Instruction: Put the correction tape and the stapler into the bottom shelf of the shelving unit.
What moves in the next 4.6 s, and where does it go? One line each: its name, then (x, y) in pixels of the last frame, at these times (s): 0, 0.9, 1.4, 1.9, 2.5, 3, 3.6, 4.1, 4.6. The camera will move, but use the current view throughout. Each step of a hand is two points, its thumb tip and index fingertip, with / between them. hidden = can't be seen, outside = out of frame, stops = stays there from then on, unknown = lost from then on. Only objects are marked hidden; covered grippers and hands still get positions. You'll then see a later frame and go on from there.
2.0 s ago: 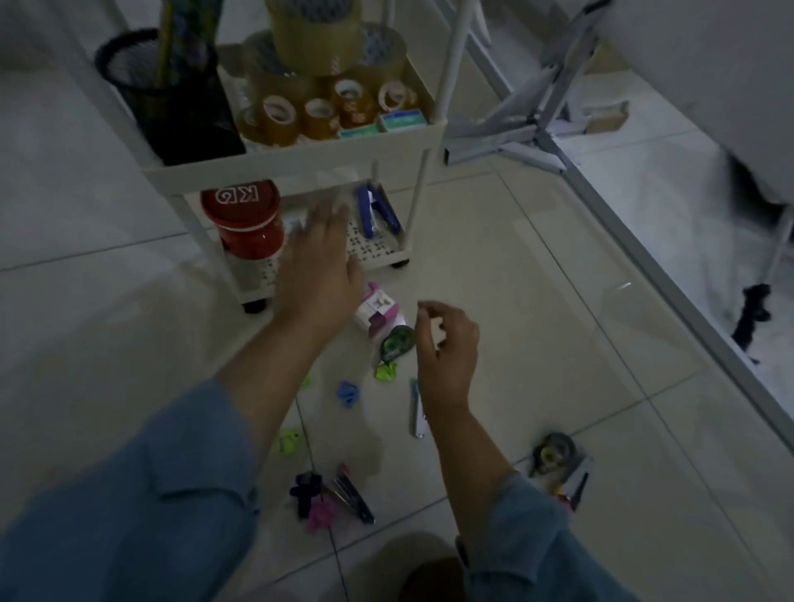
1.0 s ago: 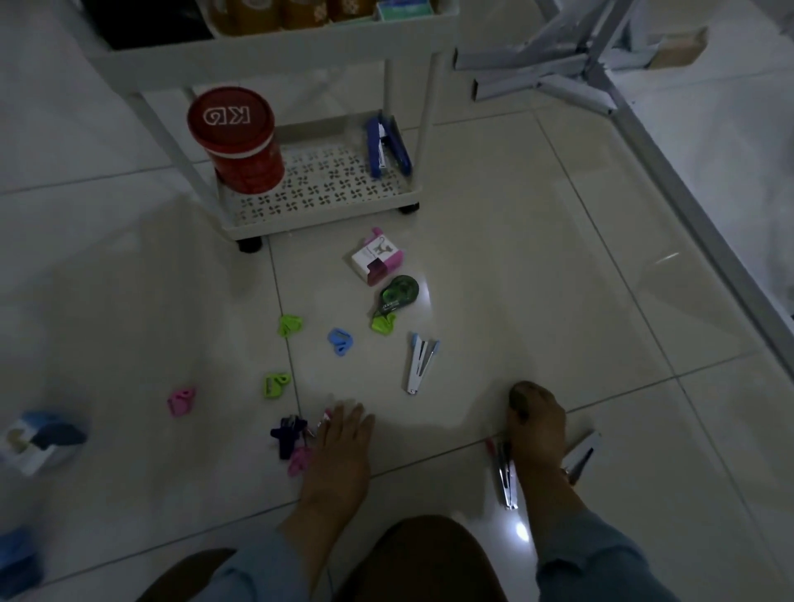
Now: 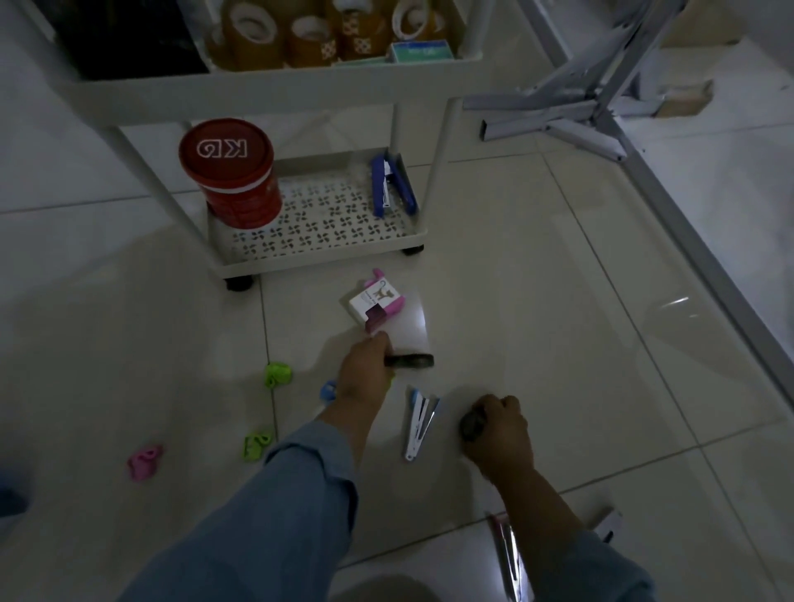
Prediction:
grey correction tape with yellow wheel: (473, 423) (393, 333) (384, 206) (394, 223) stops
small red-tipped stapler: (316, 504) (316, 504) (316, 504) (316, 504) (316, 504) (316, 504) (334, 462) (351, 451) (335, 362)
small light-blue-tipped stapler: (419, 423) (419, 423) (419, 423) (419, 423) (419, 423) (419, 423) (419, 423) (420, 417) (430, 375)
left hand: (387, 363)/(387, 351) (381, 345)/(383, 339) (370, 209)/(367, 215) (385, 225)/(375, 236) (384, 217)/(372, 198) (296, 429)/(286, 394) (301, 477)/(299, 453) (350, 458)/(359, 440) (331, 356)/(347, 365)
right hand: (470, 434)/(478, 405) (419, 321)/(425, 313) (441, 345)/(474, 319) (440, 344)/(474, 318) (440, 344)/(474, 317) (373, 420)/(373, 401) (328, 487)/(342, 455) (406, 426)/(444, 403) (432, 368)/(415, 373)

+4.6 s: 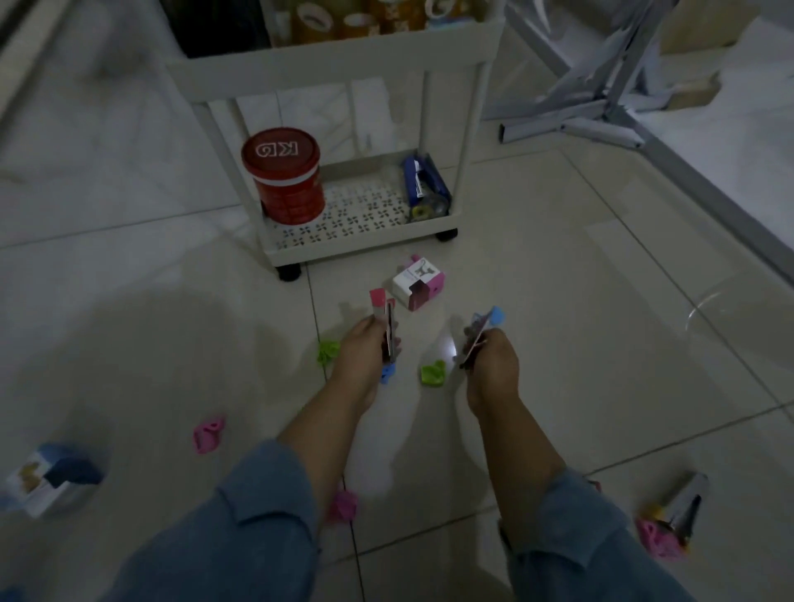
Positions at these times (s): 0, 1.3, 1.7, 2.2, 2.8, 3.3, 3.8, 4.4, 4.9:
small red-tipped stapler: (386, 323) (399, 175) (399, 173) stops
small light-blue-tipped stapler: (479, 335) (468, 266) (469, 265) (477, 262) (457, 241) (381, 178) (392, 168) stops
left hand: (382, 317)/(399, 323) (402, 178)/(391, 188) (393, 188)/(391, 187) (462, 243)/(455, 233) (462, 232)/(459, 230) (385, 178)/(381, 186) (390, 180)/(396, 184) (407, 193)/(402, 181) (507, 471)/(517, 443)
right hand: (480, 330)/(464, 334) (466, 283)/(480, 254) (468, 281)/(481, 255) (477, 277)/(500, 249) (473, 273)/(498, 246) (468, 272)/(492, 244) (463, 277)/(489, 246) (471, 283)/(481, 268) (593, 445)/(575, 424)

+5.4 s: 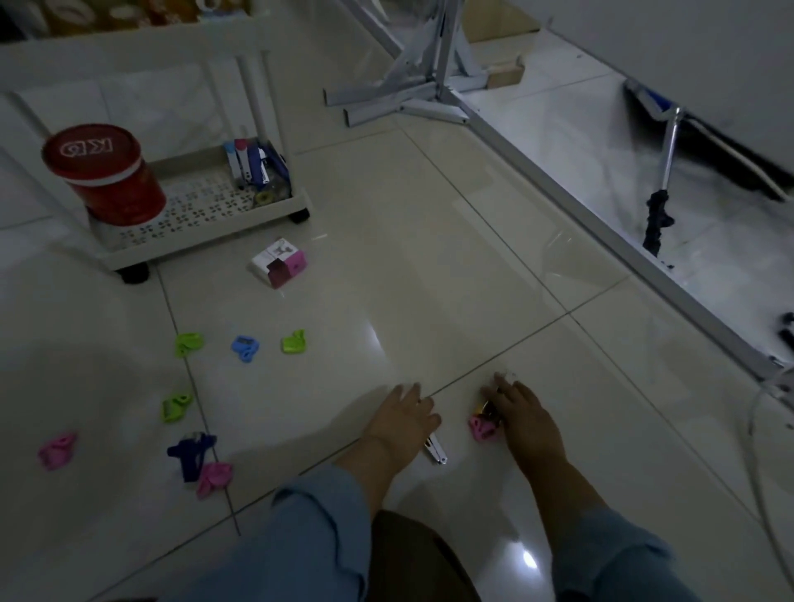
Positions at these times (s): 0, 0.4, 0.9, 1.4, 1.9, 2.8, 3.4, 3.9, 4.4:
small red-tipped stapler: (433, 447) (326, 345) (174, 239) (182, 245) (186, 178) (197, 187) (210, 165) stops
small yellow-tipped stapler: (495, 396) (383, 318) (254, 258) (268, 225) (220, 154) (218, 177) (219, 159) (223, 165) (223, 165)
left hand: (414, 422)/(434, 402) (324, 354)/(321, 345) (187, 255)/(186, 254) (191, 236)/(168, 247) (192, 174)/(191, 181) (194, 216)/(186, 203) (219, 189)/(215, 179) (205, 192)/(196, 179) (141, 372)/(134, 352)
right hand: (502, 406)/(486, 378) (380, 330)/(386, 310) (249, 270)/(257, 256) (280, 237)/(272, 252) (233, 168)/(229, 172) (237, 185)/(236, 187) (227, 177)/(220, 167) (234, 196)/(220, 189) (218, 367)/(204, 358)

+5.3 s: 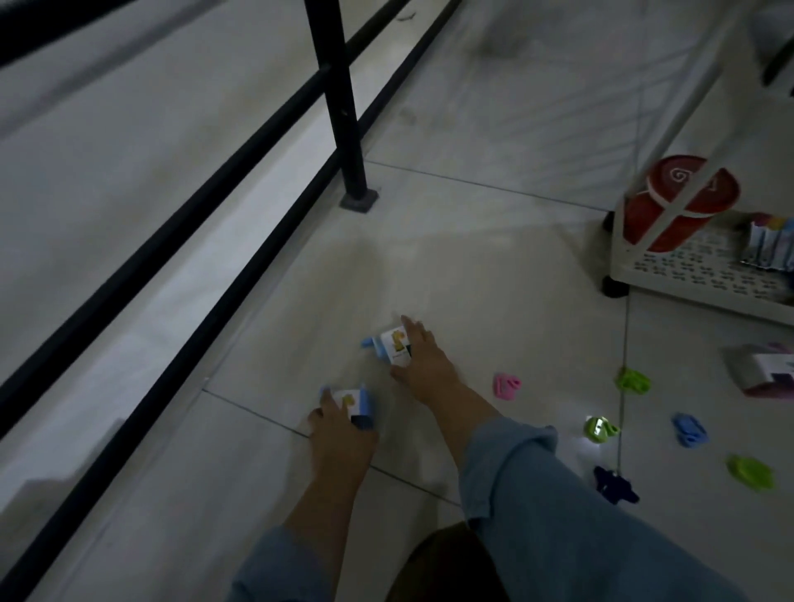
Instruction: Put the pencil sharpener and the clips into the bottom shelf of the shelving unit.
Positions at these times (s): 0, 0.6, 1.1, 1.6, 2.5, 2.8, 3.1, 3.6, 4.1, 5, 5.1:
dark blue and white pencil sharpener: (351, 405) (513, 358) (735, 301) (721, 238) (685, 235) (675, 234) (665, 233) (656, 246) stops
light blue and white pencil sharpener: (393, 345) (573, 350) (776, 313) (749, 247) (697, 257) (691, 256) stops
pink and white pencil sharpener: (765, 370) (765, 370) (765, 370) (765, 370) (765, 370) (765, 370) (765, 370) (784, 371) (775, 357) (726, 256) (726, 259)
left hand: (372, 425)/(326, 387) (517, 372)/(494, 346) (728, 324)/(706, 276) (712, 254)/(710, 207) (684, 250)/(684, 232) (683, 249)/(672, 243) (671, 263)/(681, 225) (707, 373)/(702, 338) (724, 326)/(728, 287) (678, 278)/(707, 242) (679, 277)/(708, 241)
right hand: (392, 366)/(407, 315) (554, 365)/(560, 338) (739, 316)/(766, 301) (743, 253)/(772, 246) (694, 252)/(705, 253) (694, 252)/(696, 254) (703, 261)/(700, 254) (785, 370)/outside (752, 366)/(780, 333) (714, 267)/(730, 235) (724, 257)/(742, 242)

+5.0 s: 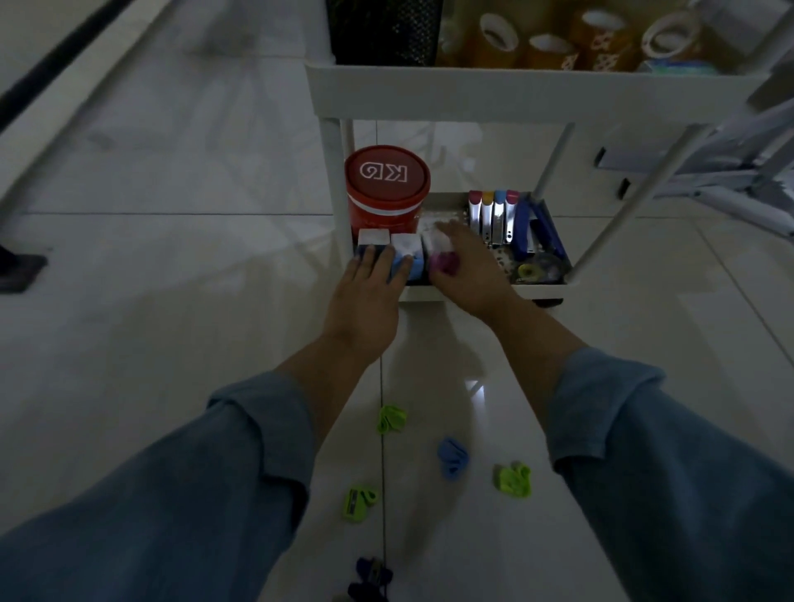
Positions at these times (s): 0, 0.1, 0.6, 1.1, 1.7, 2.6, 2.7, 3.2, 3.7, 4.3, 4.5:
green clip: (360, 503) (360, 503) (360, 503) (360, 503) (434, 472) hidden hidden hidden hidden hidden hidden
green clip: (514, 479) (514, 479) (514, 479) (514, 479) (514, 479) (501, 443) (499, 439) (492, 420) hidden hidden hidden
light blue clip: (453, 457) (453, 457) (453, 457) hidden hidden (508, 478) (503, 481) hidden hidden hidden hidden
pink clip: (234, 492) (234, 492) (234, 492) (234, 492) (249, 485) (417, 427) (414, 431) (468, 402) (504, 312) hidden hidden
left hand: (393, 289)/(407, 241) (394, 288)/(408, 240) (398, 306)/(407, 244) (298, 464)/(285, 413) (256, 517)/(271, 486) (401, 433)/(417, 407) (402, 439)/(417, 409) (486, 417)/(488, 387) (515, 317)/(502, 267) (457, 320)/(459, 273) (460, 319)/(461, 273)
right hand: (427, 265)/(436, 226) (434, 252)/(451, 229) (442, 257)/(455, 228) (407, 463)/(393, 445) (432, 486)/(423, 446) (502, 516)/(486, 472) (490, 509)/(489, 481) (498, 391)/(483, 386) (500, 282)/(479, 284) (457, 248)/(455, 242) (468, 246)/(460, 251)

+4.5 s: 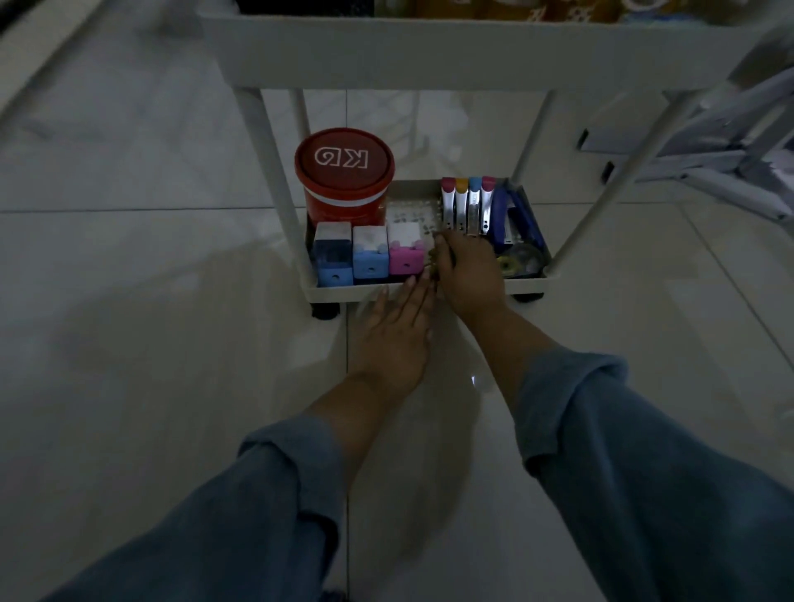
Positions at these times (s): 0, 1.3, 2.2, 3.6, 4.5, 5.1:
pink clip: outside outside outside outside (450, 538) (530, 436)
pink clip: hidden outside hidden hidden hidden (584, 477)
large dark blue clip: hidden (333, 592) (451, 196) (442, 204) stops
left hand: (430, 319)/(430, 269) outside (416, 280)/(409, 228) (435, 304)/(440, 233) outside/(379, 596) (534, 431)/(533, 419)
right hand: (438, 238)/(432, 244) (350, 597)/(346, 600) (446, 196)/(455, 183) (512, 317)/(501, 298) outside (552, 408)/(519, 401)

